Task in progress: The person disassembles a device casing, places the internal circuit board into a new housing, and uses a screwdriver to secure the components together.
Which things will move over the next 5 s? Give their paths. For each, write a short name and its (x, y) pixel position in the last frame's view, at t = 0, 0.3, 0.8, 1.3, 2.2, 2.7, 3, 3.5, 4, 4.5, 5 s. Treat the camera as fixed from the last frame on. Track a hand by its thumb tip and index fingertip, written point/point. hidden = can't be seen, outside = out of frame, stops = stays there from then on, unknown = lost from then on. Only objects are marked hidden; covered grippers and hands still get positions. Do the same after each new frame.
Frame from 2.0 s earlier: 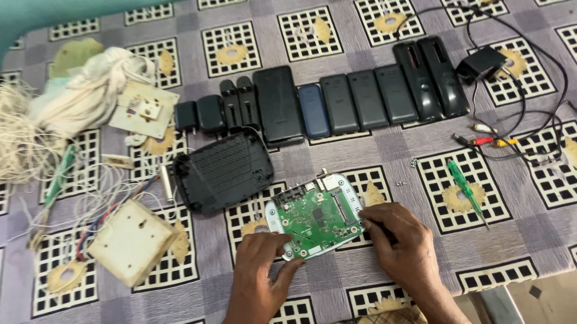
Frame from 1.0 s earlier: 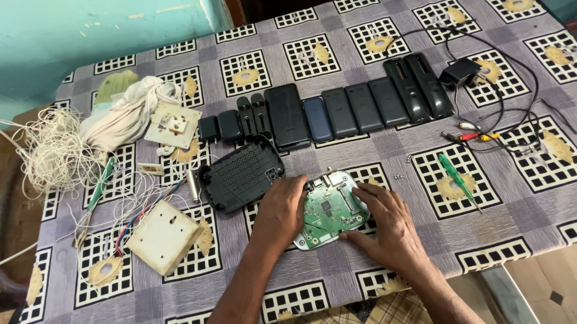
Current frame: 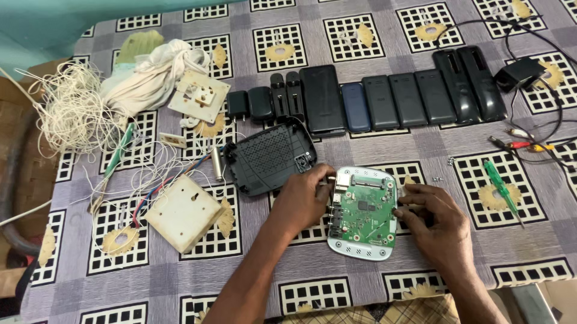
left hand: (330, 187)/(336, 177) (330, 182)/(335, 176) (326, 182)/(330, 175) (320, 220)/(320, 198) (324, 220)/(329, 202) (322, 213)/(325, 211) (318, 211)/(322, 210) stops
right hand: (398, 213)/(403, 203) (400, 212)/(403, 203) (355, 251)/(357, 236) (343, 237)/(346, 224) (341, 237)/(344, 224) (365, 230)/(362, 223) (428, 209)/(424, 202) (392, 246)/(399, 208) (390, 245)/(398, 204) (391, 245)/(397, 209) (389, 247)/(395, 210)

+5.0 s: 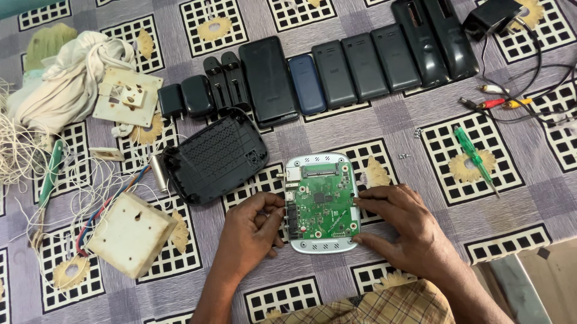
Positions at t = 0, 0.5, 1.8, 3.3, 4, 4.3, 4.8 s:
small silver screw: (407, 156) (407, 156) (404, 157) (357, 225) (352, 223) (356, 226) hidden
left hand: (279, 214)/(284, 206) (280, 214)/(285, 207) (277, 210)/(285, 201) (344, 259)/(340, 232) (343, 260)/(341, 235) stops
right hand: (355, 242)/(358, 201) (356, 242)/(358, 201) (407, 161)/(408, 153) (369, 228)/(365, 222) (364, 230)/(360, 221) (367, 226)/(365, 219) (371, 232)/(361, 225)

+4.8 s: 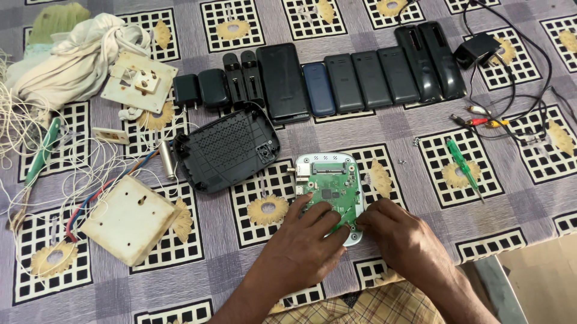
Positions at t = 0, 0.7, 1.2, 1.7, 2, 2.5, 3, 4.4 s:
green screwdriver: (464, 167) (464, 167) (464, 167) (464, 167) (464, 167) (464, 167) (464, 167) (388, 213)
right hand: (372, 228)/(363, 221) (362, 224)/(365, 219) (359, 223)/(364, 217) (360, 223)/(364, 215) (366, 223)/(364, 215) (362, 224)/(360, 219) (374, 213)/(375, 210) (391, 218)/(406, 200)

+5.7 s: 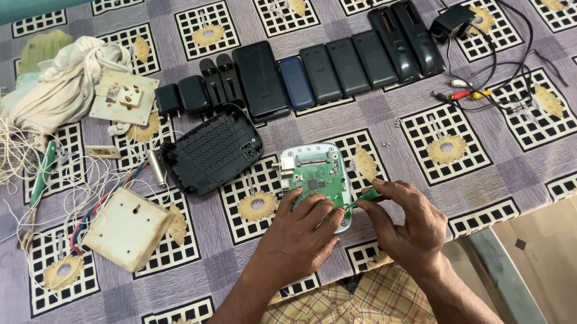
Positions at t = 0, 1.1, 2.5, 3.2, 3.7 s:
right hand: (362, 202)/(379, 183) (362, 202)/(370, 185) (360, 208)/(375, 192) (359, 204)/(377, 190) (353, 210)/(375, 195)

